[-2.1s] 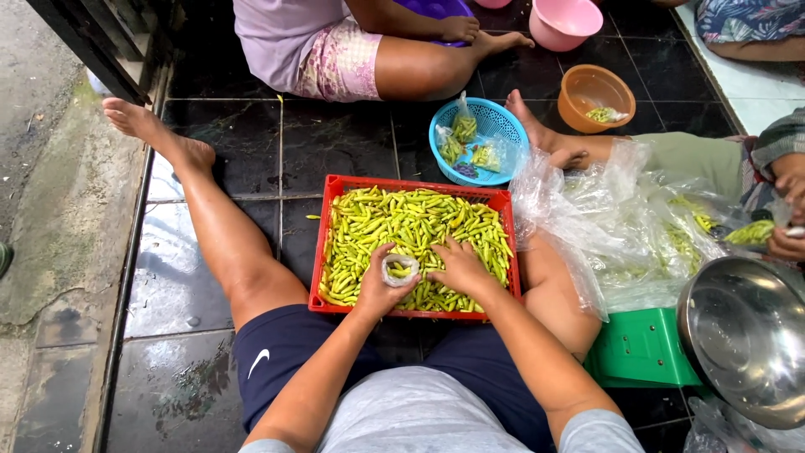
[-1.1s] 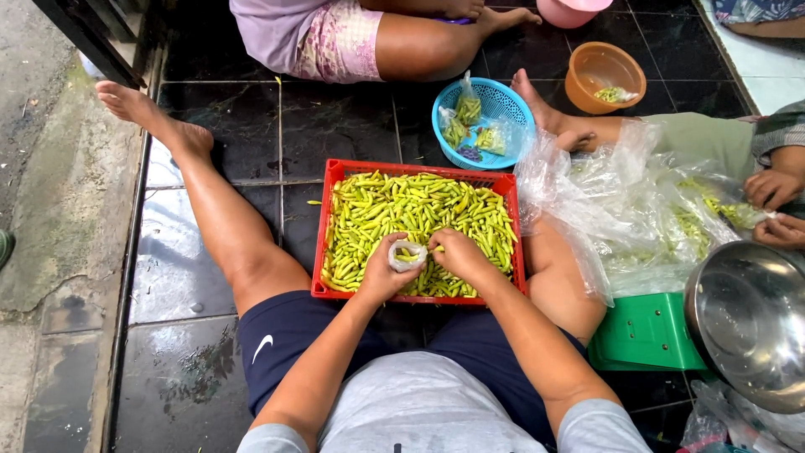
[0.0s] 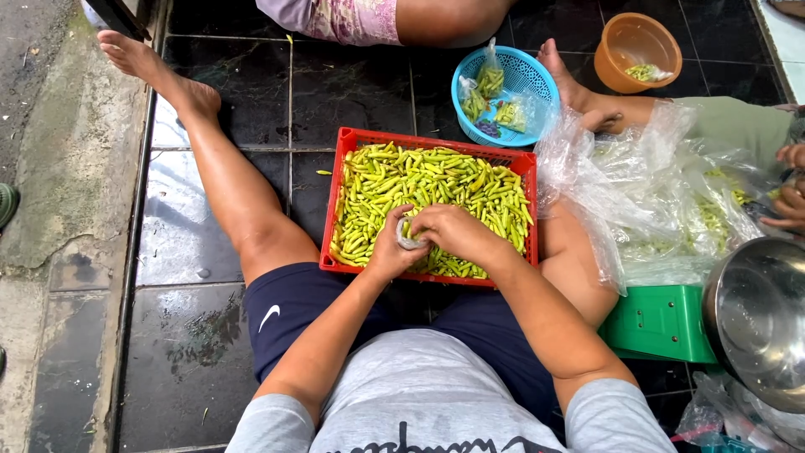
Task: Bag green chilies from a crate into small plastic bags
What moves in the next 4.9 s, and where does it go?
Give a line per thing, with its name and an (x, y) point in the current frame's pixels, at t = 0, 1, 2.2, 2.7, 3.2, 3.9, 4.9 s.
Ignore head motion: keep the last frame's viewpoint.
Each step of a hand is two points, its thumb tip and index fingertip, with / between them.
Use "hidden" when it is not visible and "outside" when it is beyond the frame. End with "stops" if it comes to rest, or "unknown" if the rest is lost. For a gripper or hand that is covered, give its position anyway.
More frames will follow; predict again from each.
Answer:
right hand: (419, 236)/(411, 232) (443, 251)/(435, 229) (415, 238)/(415, 221) (446, 239)/(444, 208) (442, 266)/(438, 229) (453, 246)/(446, 237) (427, 231)/(413, 225)

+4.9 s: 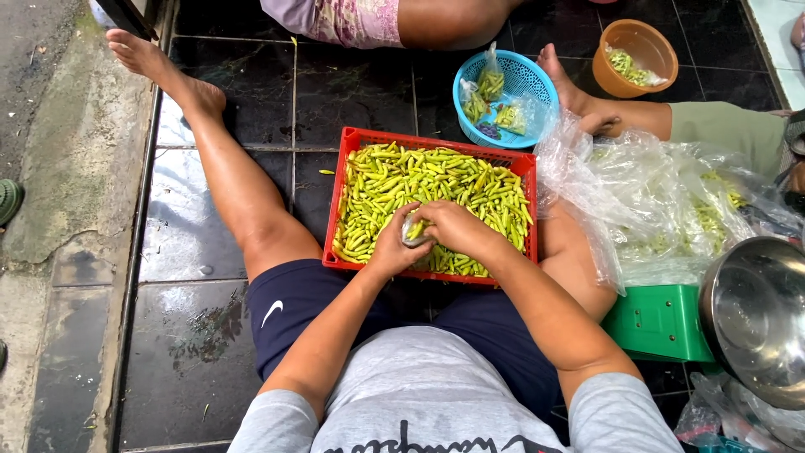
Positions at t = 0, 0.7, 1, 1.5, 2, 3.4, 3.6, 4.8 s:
small clear plastic bag: (414, 232) (411, 230) (417, 235) (431, 216) (437, 221) (417, 217) (412, 222) (418, 240)
left hand: (437, 245)/(418, 202) (427, 244)/(411, 199) (411, 229)/(408, 216) (424, 217)/(412, 201) (424, 214)/(416, 203) (408, 217)/(400, 199) (399, 219)/(403, 216) (412, 245)/(406, 237)
right hand: (430, 230)/(416, 224) (414, 237)/(423, 219) (423, 229)/(431, 206) (438, 215)/(449, 188) (446, 200)/(454, 180) (424, 207)/(418, 203) (425, 225)/(424, 220) (423, 237)/(422, 216)

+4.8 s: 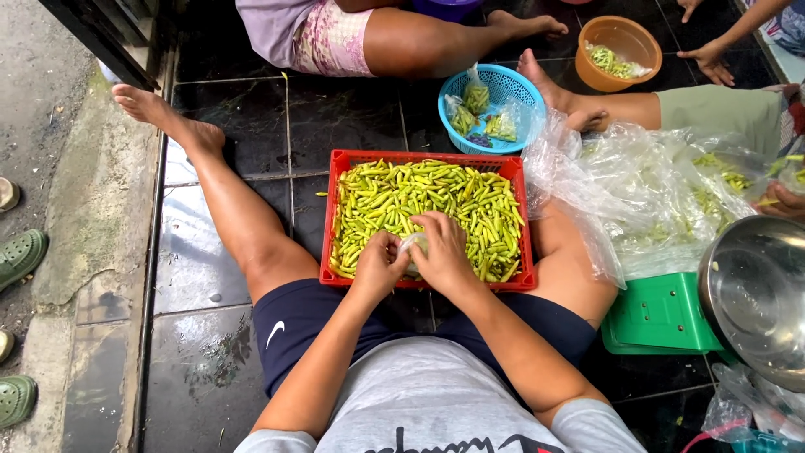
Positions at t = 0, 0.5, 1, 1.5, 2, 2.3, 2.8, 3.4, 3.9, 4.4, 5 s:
small clear plastic bag: (413, 249) (410, 254) (407, 246) (409, 246) (411, 245) (411, 245) (411, 244) (412, 251) (402, 242) (403, 236) (406, 235)
left hand: (408, 255)/(401, 248) (423, 277)/(417, 234) (423, 263)/(407, 241) (424, 270)/(409, 241) (425, 267)/(411, 243) (423, 267)/(409, 243) (423, 268)/(408, 244) (423, 267)/(403, 217) (425, 252)/(406, 227) (426, 244)/(406, 224) (427, 244)/(409, 224)
right hand: (417, 246)/(413, 226) (419, 255)/(420, 251) (440, 234)/(430, 213) (423, 261)/(421, 226) (432, 250)/(425, 232) (444, 235)/(436, 225) (428, 233)/(415, 231) (413, 233)/(396, 239) (410, 236)/(390, 233) (439, 273)/(430, 243) (447, 239)/(441, 234)

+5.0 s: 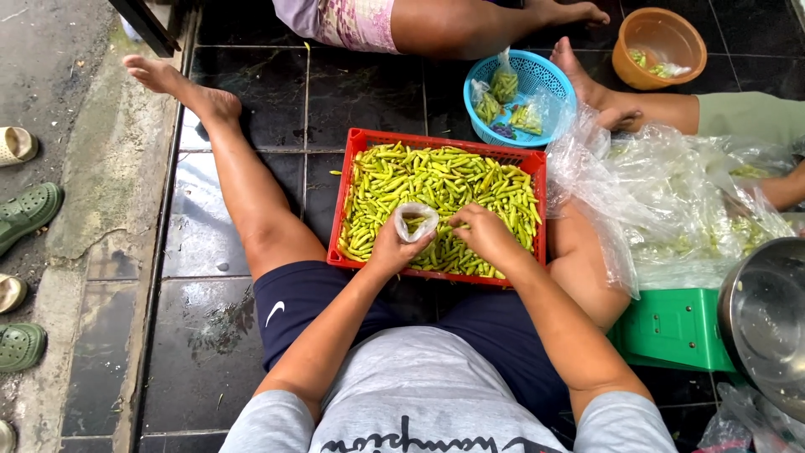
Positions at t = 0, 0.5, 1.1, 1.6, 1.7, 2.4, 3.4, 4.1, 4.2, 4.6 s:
small clear plastic bag: (415, 223) (417, 224) (416, 222) (423, 227) (427, 221) (418, 215) (437, 243) (431, 257) (423, 256) (443, 246)
left hand: (436, 234)/(419, 212) (440, 237)/(421, 214) (436, 233)/(418, 205) (407, 224)/(404, 200) (404, 218)/(400, 194) (404, 237)/(378, 166) (428, 285)/(422, 251) (411, 239)/(444, 256) (401, 221)/(436, 228) (420, 272)/(440, 257)
right hand: (458, 231)/(451, 225) (435, 222)/(420, 220) (424, 219)/(422, 192) (435, 215)/(437, 196) (441, 212)/(443, 193) (433, 208)/(434, 191) (590, 161)/(586, 146) (408, 242)/(408, 235) (398, 266)/(395, 258) (450, 242)/(434, 252)

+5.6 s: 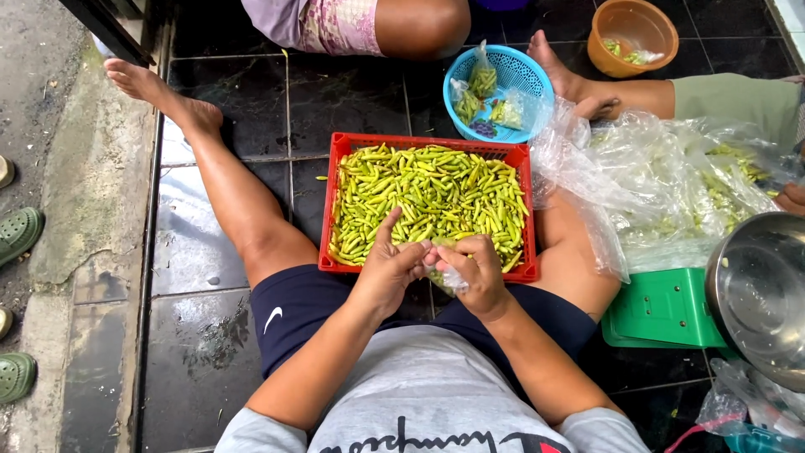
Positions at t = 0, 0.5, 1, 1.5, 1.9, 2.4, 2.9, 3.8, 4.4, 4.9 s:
small clear plastic bag: (447, 264) (438, 263) (449, 271) (442, 279) (433, 293) (495, 115) (504, 117) stops
small clear plastic bag: hidden hidden hidden hidden hidden hidden hidden (477, 205) (378, 198) (404, 242)
left hand: (428, 246)/(399, 211) (436, 265)/(436, 225) (437, 269)/(445, 260) (439, 263)/(440, 247) (437, 272)/(437, 254) (420, 254)/(411, 218) (409, 257)/(408, 232) (451, 260)/(449, 245) (431, 248)/(426, 249) (424, 246)/(420, 250)
right hand: (433, 263)/(436, 252) (443, 265)/(452, 222) (437, 258)/(444, 258) (449, 273)/(439, 250) (439, 298)/(429, 280) (508, 129)/(521, 122) (571, 184)/(574, 178) (484, 205)/(474, 201) (436, 250)/(432, 230) (433, 249)/(432, 255)

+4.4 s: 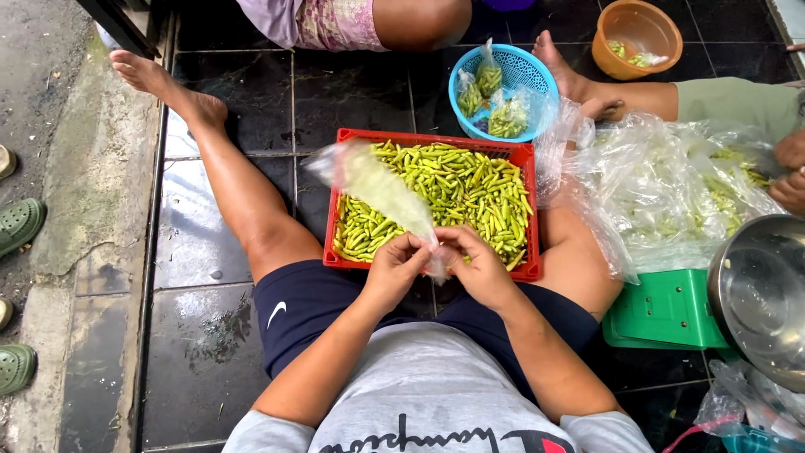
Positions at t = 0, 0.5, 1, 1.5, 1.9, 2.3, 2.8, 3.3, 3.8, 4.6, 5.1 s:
small clear plastic bag: (384, 195) (409, 240) (438, 256) (448, 233) (440, 252) (438, 270) (434, 271) (424, 267) (377, 230) (411, 220) (407, 215)
handful of green chilies: hidden hidden hidden hidden hidden hidden hidden hidden hidden (440, 190) (420, 216)
left hand: (436, 246)/(431, 247) (429, 244)/(425, 248) (438, 260)/(430, 263) (437, 277)/(429, 259) (428, 266)/(429, 253) (428, 272)/(424, 250) (425, 272)/(425, 259) (439, 290)/(435, 242) (401, 239)/(377, 212) (435, 226)/(412, 204) (436, 224)/(409, 199)
right hand: (441, 248)/(438, 229) (438, 247)/(437, 253) (440, 260)/(447, 257) (447, 263)/(455, 264) (447, 268)/(453, 263) (437, 283)/(444, 261) (441, 280)/(443, 266) (431, 271)/(420, 259) (397, 235)/(393, 186) (445, 207)/(432, 187) (430, 218)/(411, 203)

